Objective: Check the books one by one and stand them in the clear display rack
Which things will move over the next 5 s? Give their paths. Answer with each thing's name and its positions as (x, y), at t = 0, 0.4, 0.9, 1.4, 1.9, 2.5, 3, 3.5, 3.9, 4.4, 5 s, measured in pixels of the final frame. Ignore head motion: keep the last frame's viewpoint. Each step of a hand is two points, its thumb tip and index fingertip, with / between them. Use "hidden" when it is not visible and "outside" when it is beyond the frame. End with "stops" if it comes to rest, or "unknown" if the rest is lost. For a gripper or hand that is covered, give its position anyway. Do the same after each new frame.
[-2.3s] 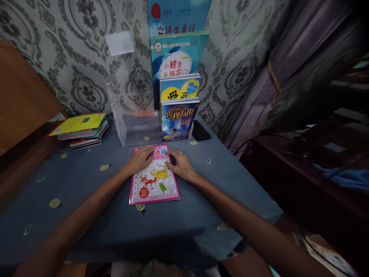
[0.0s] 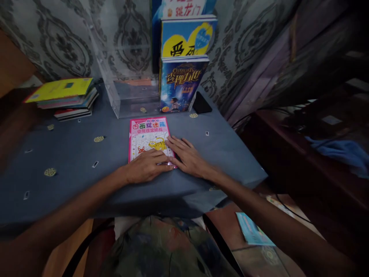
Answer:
pink picture puzzle book: (150, 143) (150, 144) (148, 145) (152, 144) (140, 161) (140, 162) (136, 160) (119, 149) stops
left hand: (166, 169)/(175, 170) (138, 178)/(150, 172) (123, 186)/(135, 174) (121, 185)/(135, 172) (121, 172)/(129, 167) (129, 143)/(129, 141) (161, 140)/(150, 135) (139, 150)/(138, 148) (138, 145)/(139, 147) (136, 143)/(138, 147) (138, 146)/(140, 147)
right hand: (169, 157)/(162, 142) (169, 164)/(163, 147) (146, 180)/(131, 174) (137, 132)/(132, 126) (122, 144)/(117, 136) (152, 137)/(149, 130) (160, 130)/(150, 125) (158, 133)/(149, 127) (159, 131)/(150, 124) (159, 131)/(150, 123) (157, 132)/(154, 133)

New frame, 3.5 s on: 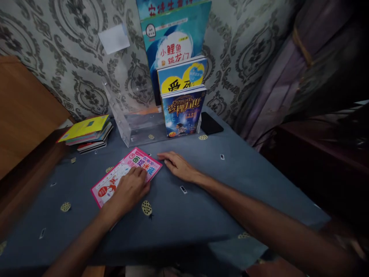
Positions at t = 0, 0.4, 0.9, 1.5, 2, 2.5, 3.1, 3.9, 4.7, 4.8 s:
pink picture puzzle book: (126, 181) (124, 180) (125, 182) (125, 181) (129, 180) (137, 171) stops
left hand: (145, 181)/(145, 179) (144, 177)/(146, 177) (142, 174)/(145, 178) (144, 177)/(146, 178) (119, 181)/(119, 175) (128, 171)/(127, 168) (145, 197)/(148, 189) (144, 195)/(147, 193) (149, 153)/(151, 145) (149, 153)/(152, 145)
right hand: (165, 161)/(155, 155) (165, 159)/(156, 152) (165, 160)/(156, 151) (163, 161)/(160, 162) (152, 176)/(145, 165) (154, 167)/(150, 158) (155, 172)/(150, 163) (152, 184)/(149, 163) (153, 193)/(149, 163) (153, 192)/(149, 163)

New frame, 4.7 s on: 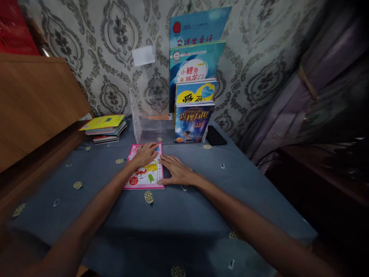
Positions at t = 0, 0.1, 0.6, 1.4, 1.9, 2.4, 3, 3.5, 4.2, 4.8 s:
left hand: (157, 152)/(160, 146) (157, 152)/(160, 146) (153, 157)/(155, 149) (140, 155)/(140, 150) (152, 180)/(149, 165) (142, 173)/(143, 163) (143, 167)/(140, 156) (144, 162)/(142, 153) (148, 160)/(150, 150) (147, 178)/(157, 172)

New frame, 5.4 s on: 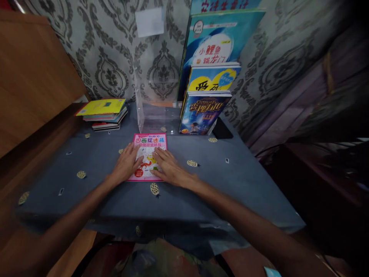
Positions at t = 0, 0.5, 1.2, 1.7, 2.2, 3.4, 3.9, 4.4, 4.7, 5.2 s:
pink picture puzzle book: (148, 157) (150, 158) (147, 160) (142, 169) (143, 164) (143, 164) (142, 164) (140, 171) (143, 167) (145, 165)
left hand: (142, 158)/(142, 147) (141, 153)/(139, 144) (137, 153)/(139, 144) (139, 151)/(145, 146) (166, 171)/(165, 165) (164, 167)/(165, 169) (165, 171)/(165, 168) (150, 170)/(153, 168) (149, 185)/(152, 173) (156, 193)/(159, 186)
right hand: (150, 172)/(150, 154) (158, 149)/(162, 139) (168, 142)/(165, 138) (170, 150)/(177, 159) (172, 152)/(175, 160) (172, 153)/(170, 158) (171, 170)/(167, 166) (168, 154)/(161, 155) (161, 146)/(154, 145) (160, 149)/(153, 148)

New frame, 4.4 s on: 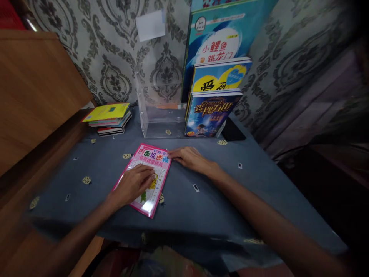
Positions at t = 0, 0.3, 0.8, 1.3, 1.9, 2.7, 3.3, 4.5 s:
pink picture puzzle book: (144, 177) (146, 173) (148, 171) (150, 171) (149, 173) (149, 175) (152, 168) (163, 175)
left hand: (153, 177)/(157, 175) (153, 193)/(156, 180) (160, 203)/(164, 194) (158, 201)/(164, 196) (159, 202)/(163, 196) (139, 158)/(136, 149) (138, 155)/(142, 151) (145, 164)/(150, 156)
right hand: (173, 159)/(165, 160) (165, 151)/(158, 149) (165, 153)/(157, 152) (175, 180)/(162, 182) (168, 196)/(161, 184) (163, 186)/(159, 165) (168, 161)/(166, 151) (173, 176)/(167, 171)

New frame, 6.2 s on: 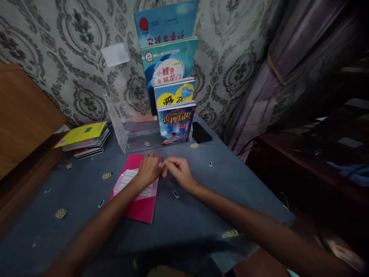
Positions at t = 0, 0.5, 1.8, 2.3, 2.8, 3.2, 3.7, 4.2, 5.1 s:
pink picture puzzle book: (136, 186) (137, 185) (137, 185) (134, 178) stops
left hand: (160, 165)/(158, 162) (156, 162)/(156, 168) (149, 203)/(153, 183) (143, 206)/(148, 188) (143, 202)/(144, 194) (140, 201)/(145, 195) (140, 201)/(145, 195) (143, 189)/(150, 181) (145, 192)/(152, 180)
right hand: (164, 162)/(160, 169) (171, 149)/(167, 145) (160, 164)/(158, 161) (149, 161)/(149, 157) (149, 160)/(147, 155) (149, 174)/(145, 167) (149, 190)/(146, 177) (150, 198)/(146, 185) (154, 187)/(148, 186)

